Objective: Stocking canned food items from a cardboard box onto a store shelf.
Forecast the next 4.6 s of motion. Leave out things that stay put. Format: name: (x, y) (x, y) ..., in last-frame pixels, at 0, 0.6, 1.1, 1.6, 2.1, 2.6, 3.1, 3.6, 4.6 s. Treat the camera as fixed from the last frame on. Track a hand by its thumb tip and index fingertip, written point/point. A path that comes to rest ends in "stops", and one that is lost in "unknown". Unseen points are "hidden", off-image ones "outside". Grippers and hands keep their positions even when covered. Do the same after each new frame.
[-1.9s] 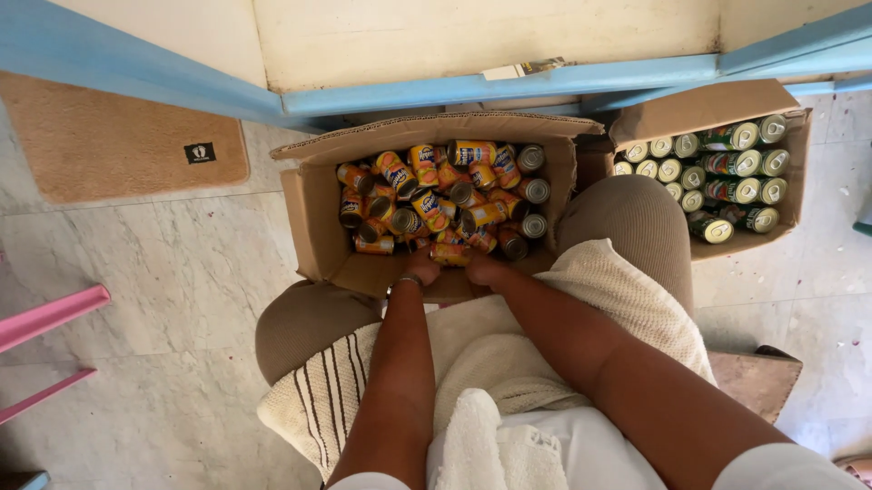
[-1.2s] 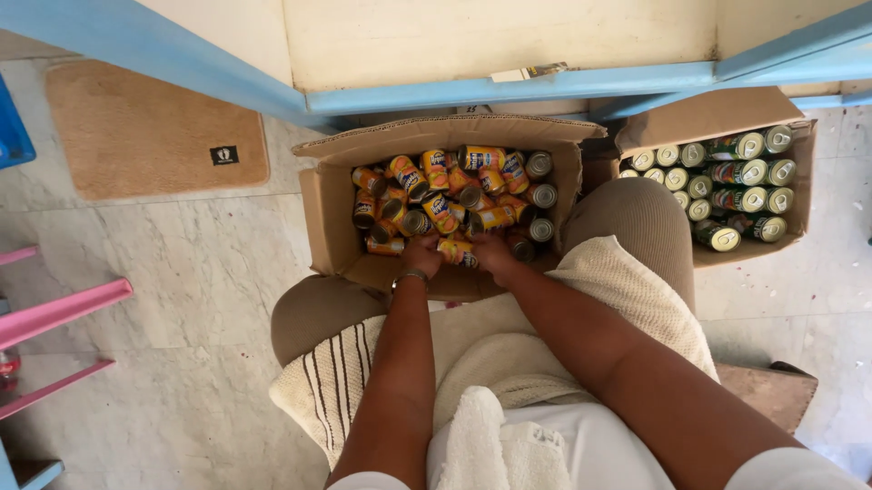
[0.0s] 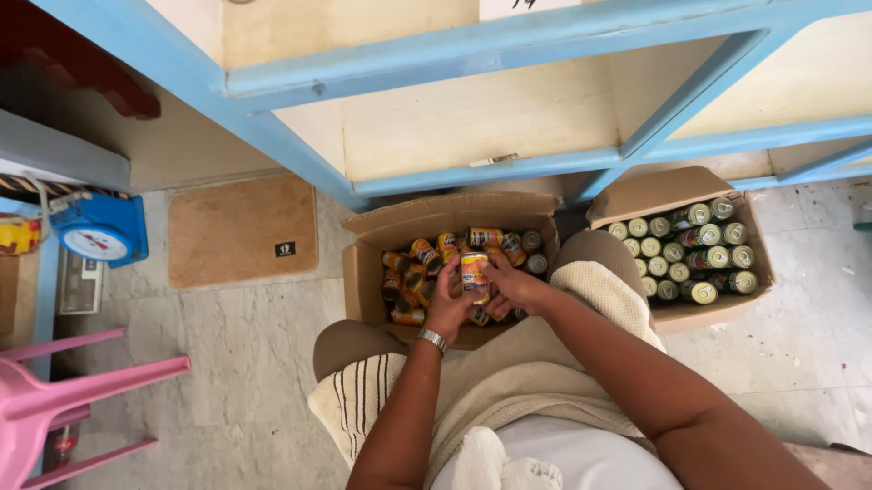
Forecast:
yellow-orange Argentina can: (474, 274) (468, 299) (489, 262) (635, 126) outside outside outside outside outside
left hand: (479, 290)/(459, 258) (469, 323)/(443, 274) (478, 274)/(463, 258) (632, 155)/(634, 125) (744, 6)/outside outside outside outside outside
right hand: (483, 264)/(485, 259) (488, 283)/(485, 267) (509, 284)/(508, 253) (621, 172)/(660, 125) (711, 35)/outside (703, 15)/outside (713, 19)/outside (707, 24)/outside (707, 31)/outside

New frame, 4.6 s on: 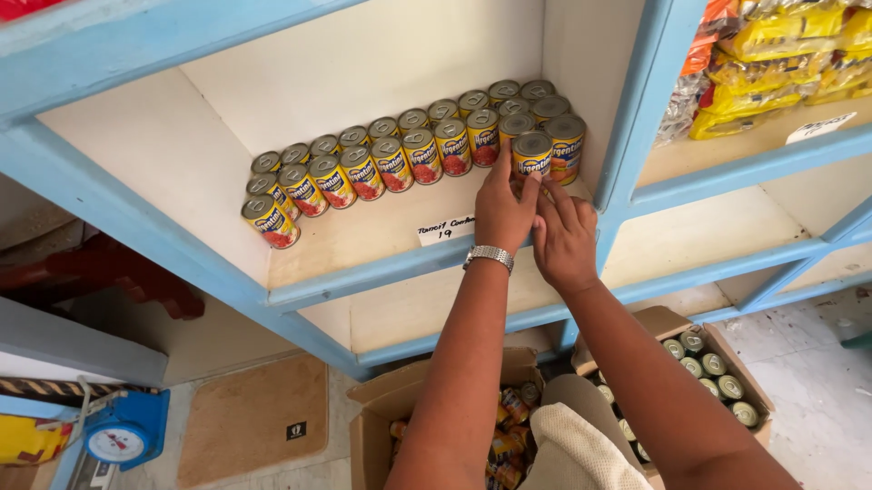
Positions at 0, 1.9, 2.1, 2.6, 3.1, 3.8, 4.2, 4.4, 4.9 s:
yellow-orange Argentina can: hidden (472, 438) (472, 438) (477, 440) (484, 442) (470, 423) (439, 416) (433, 413) (425, 414)
left hand: (537, 174)/(505, 137) (400, 442)/(394, 433) (434, 437)/(431, 426) (463, 453)/(466, 446) (457, 442)/(456, 432) (454, 450)/(453, 437) (440, 438)/(447, 436) (427, 431)/(435, 432) (410, 426)/(411, 423)
right hand: (536, 217)/(535, 188) (546, 244)/(567, 225) (471, 318)/(480, 293) (485, 438)/(483, 430) (497, 456)/(477, 423) (470, 437)/(472, 412) (443, 407)/(441, 392) (442, 411)/(434, 390) (440, 414)/(432, 391)

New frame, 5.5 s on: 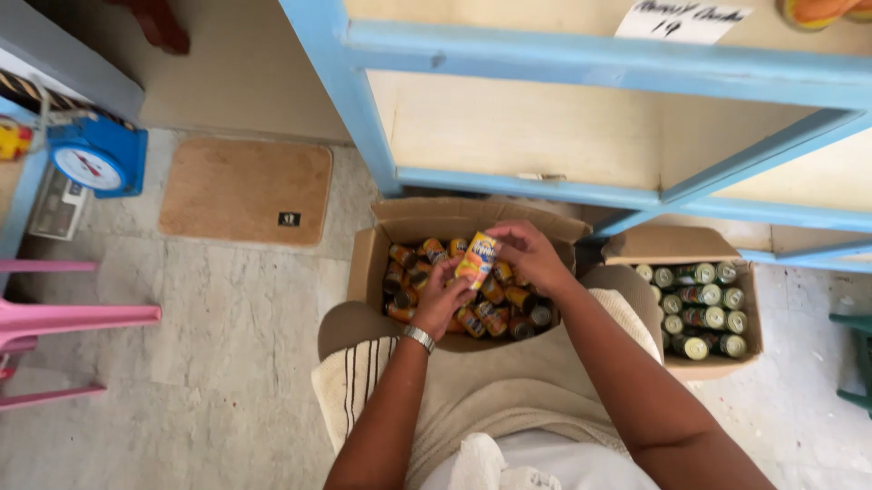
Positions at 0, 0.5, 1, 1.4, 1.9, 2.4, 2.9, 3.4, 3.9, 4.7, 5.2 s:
yellow-orange Argentina can: (477, 260) (482, 268) (515, 234) (661, 125) outside outside outside outside outside outside outside
left hand: (467, 280)/(460, 262) (479, 285)/(473, 258) (511, 261)/(492, 213) (594, 166)/(576, 92) (714, 12)/outside outside (683, 17)/outside outside outside outside outside
right hand: (496, 248)/(490, 235) (498, 258)/(497, 231) (530, 246)/(529, 208) (648, 168)/(685, 90) (804, 3)/outside outside (775, 25)/outside (756, 72)/(777, 9) (749, 82)/(751, 46) (711, 79)/(729, 43) (751, 87)/(757, 76)

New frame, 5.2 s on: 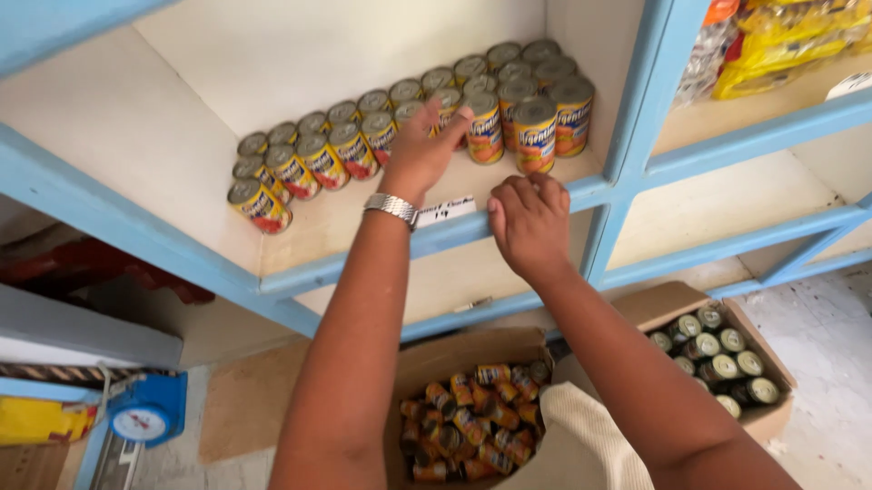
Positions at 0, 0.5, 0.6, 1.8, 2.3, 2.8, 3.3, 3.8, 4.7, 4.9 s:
left hand: (466, 114)/(447, 116) (445, 335)/(446, 321) (449, 359)/(448, 344) (452, 421)/(454, 413) (466, 420)/(450, 399) (462, 442)/(442, 405) (456, 422)/(444, 409) (439, 416)/(436, 408) (444, 421)/(423, 401) (436, 412)/(425, 398)
right hand: (491, 203)/(493, 195) (490, 228)/(497, 201) (477, 260)/(481, 234) (486, 439)/(478, 432) (472, 430)/(465, 415) (474, 430)/(475, 416) (480, 430)/(476, 425) (473, 409)/(470, 403) (479, 401)/(479, 395) (474, 399)/(472, 388)

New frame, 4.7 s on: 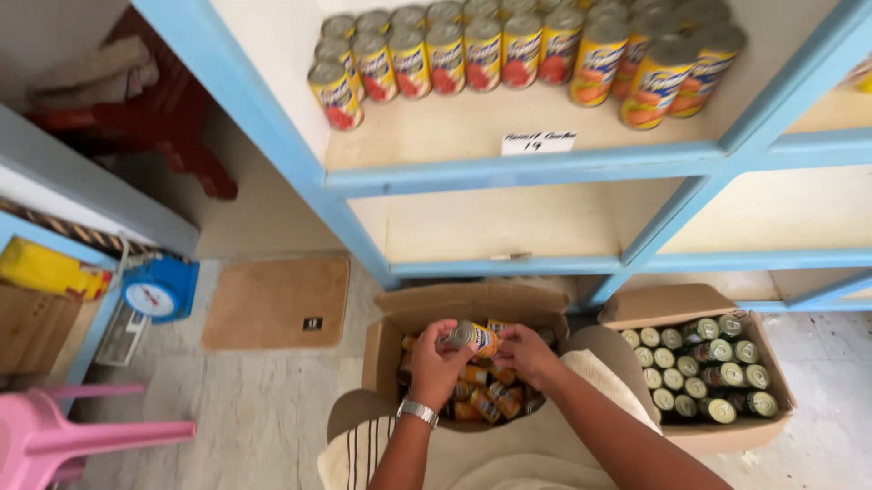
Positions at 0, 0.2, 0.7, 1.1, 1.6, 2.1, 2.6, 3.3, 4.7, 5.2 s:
yellow-orange Argentina can: (474, 338) (478, 328) (533, 265) (616, 191) (644, 93) (634, 100) (639, 98) (637, 87) hidden hidden
left hand: (473, 345)/(455, 324) (472, 333)/(462, 319) (535, 280)/(529, 266) (622, 209)/(614, 184) (654, 108)/(648, 93) (641, 92)/(635, 82) (643, 92)/(638, 82) (637, 81)/(636, 68) unknown
right hand: (499, 340)/(499, 335) (500, 334)/(498, 324) (540, 296)/(548, 264) (608, 231)/(635, 192) (635, 142)/(675, 95) (626, 140)/(650, 116) (626, 139)/(652, 123) (643, 133)/(642, 131) unknown

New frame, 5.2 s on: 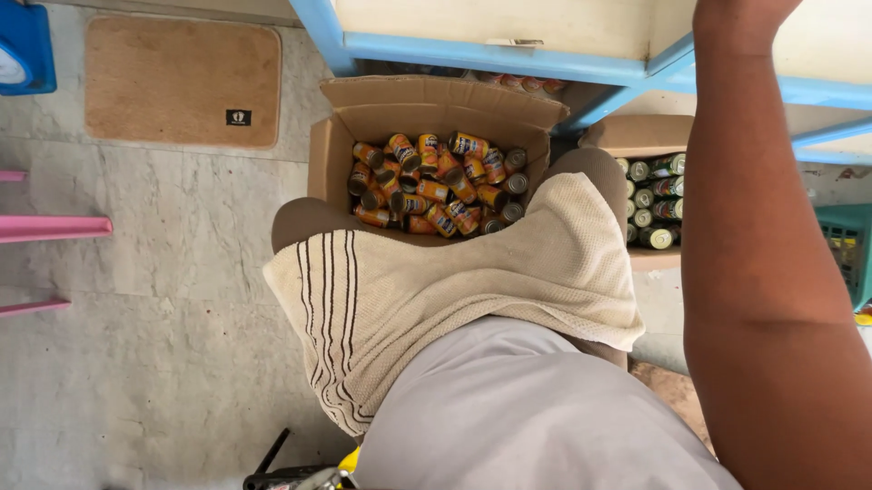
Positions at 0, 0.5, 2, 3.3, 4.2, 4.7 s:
yellow-orange Argentina can: (515, 182) (515, 182) (506, 171) (453, 130) (453, 133) (465, 150)

